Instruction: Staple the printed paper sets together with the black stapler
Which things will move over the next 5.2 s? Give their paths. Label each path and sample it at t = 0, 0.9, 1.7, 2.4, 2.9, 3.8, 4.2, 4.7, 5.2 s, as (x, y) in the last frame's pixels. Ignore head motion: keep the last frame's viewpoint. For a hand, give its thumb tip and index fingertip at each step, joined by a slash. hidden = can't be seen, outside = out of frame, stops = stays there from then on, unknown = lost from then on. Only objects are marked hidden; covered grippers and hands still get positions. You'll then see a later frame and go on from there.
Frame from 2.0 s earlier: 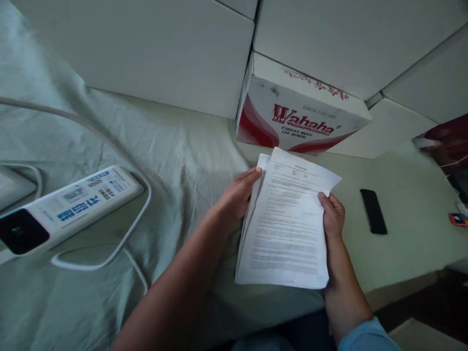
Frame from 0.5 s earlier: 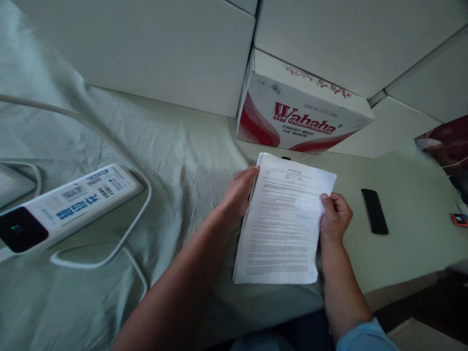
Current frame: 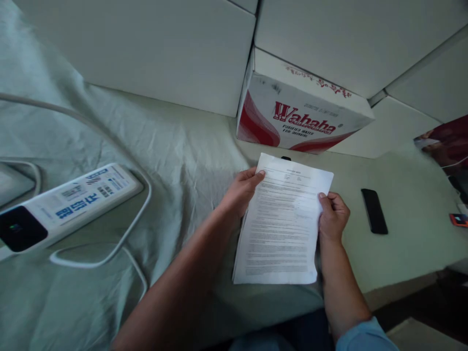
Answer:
stack of printed white papers: (282, 219) (280, 223) (277, 251) (277, 261) (280, 257) (279, 256) (279, 256) (277, 255) (276, 268)
black stapler: (286, 158) (286, 158) (286, 158) (286, 158) (286, 158) (286, 176) (288, 180) (277, 174) (285, 166)
left hand: (273, 171)/(273, 175) (277, 174)/(276, 181) (279, 180)/(281, 177) (268, 188)/(270, 183) (265, 187)/(266, 189) (264, 186)/(266, 189) (264, 186)/(266, 189) (267, 189)/(272, 183) (279, 194)/(281, 194)
right hand: (319, 193)/(320, 199) (315, 195)/(308, 196) (312, 196)/(307, 198) (305, 199)/(303, 200) (308, 195)/(304, 194) (279, 176)/(288, 164) (282, 165)/(289, 151) (268, 168)/(270, 156) unknown

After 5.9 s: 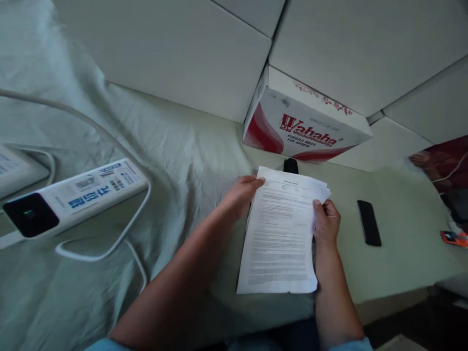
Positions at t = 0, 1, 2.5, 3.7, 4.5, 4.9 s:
stack of printed white papers: (282, 232) (287, 231) (284, 230) (282, 234) (276, 254) (277, 255)
left hand: (271, 178)/(268, 183) (266, 178)/(272, 177) (270, 183)/(276, 179) (276, 180)/(278, 188) (267, 191)/(267, 194) (265, 190)/(263, 197)
right hand: (315, 200)/(316, 202) (322, 201)/(324, 207) (325, 200)/(326, 202) (320, 201)/(316, 200) (312, 203)/(309, 206) (309, 173)/(306, 170)

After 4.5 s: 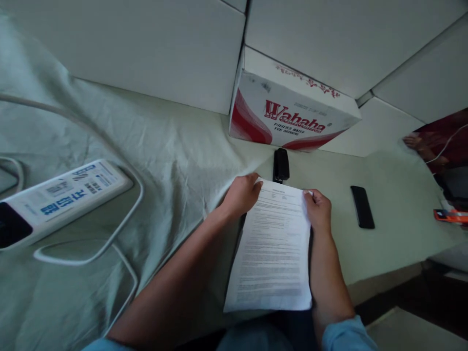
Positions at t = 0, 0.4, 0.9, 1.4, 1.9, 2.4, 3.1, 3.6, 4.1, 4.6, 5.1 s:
black stapler: (281, 166) (281, 166) (278, 166) (276, 167) (276, 167) (281, 177) stops
left hand: (259, 182)/(259, 186) (256, 182)/(255, 189) (256, 181)/(255, 188) (256, 181)/(255, 187) (261, 186)/(259, 184) (259, 199)/(258, 193) (176, 299)/(189, 264) (176, 300)/(190, 268) (173, 301)/(189, 272) (170, 302)/(187, 273) (168, 305)/(187, 270)
right hand: (305, 191)/(302, 195) (300, 161)/(297, 158) (273, 155)/(277, 146) (273, 158)/(276, 149) (273, 161)/(277, 150) (309, 180)/(309, 175) (317, 236)/(314, 218) (317, 236)/(317, 219) stops

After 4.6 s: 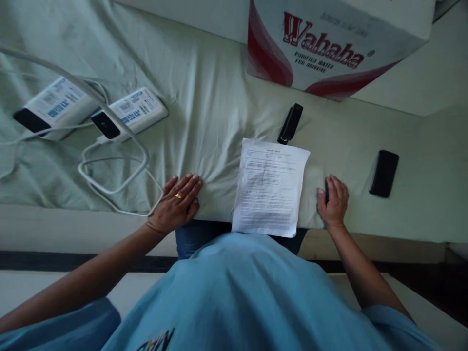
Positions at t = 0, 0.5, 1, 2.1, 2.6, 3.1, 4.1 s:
stack of printed white papers: (269, 188) (269, 188) (269, 188) (274, 185) (275, 190) (283, 188) (284, 188)
left hand: (195, 199)/(203, 182) (194, 200)/(205, 182) (195, 200)/(204, 184) (249, 180)/(245, 161) (261, 169)/(260, 163) (256, 158)/(261, 161) (259, 161)/(264, 165)
right hand: (319, 191)/(325, 178) (320, 190)/(324, 178) (321, 191)/(325, 177) (310, 165)/(316, 163) (315, 177)/(320, 167) (314, 174)/(318, 173) (318, 174)/(320, 173)

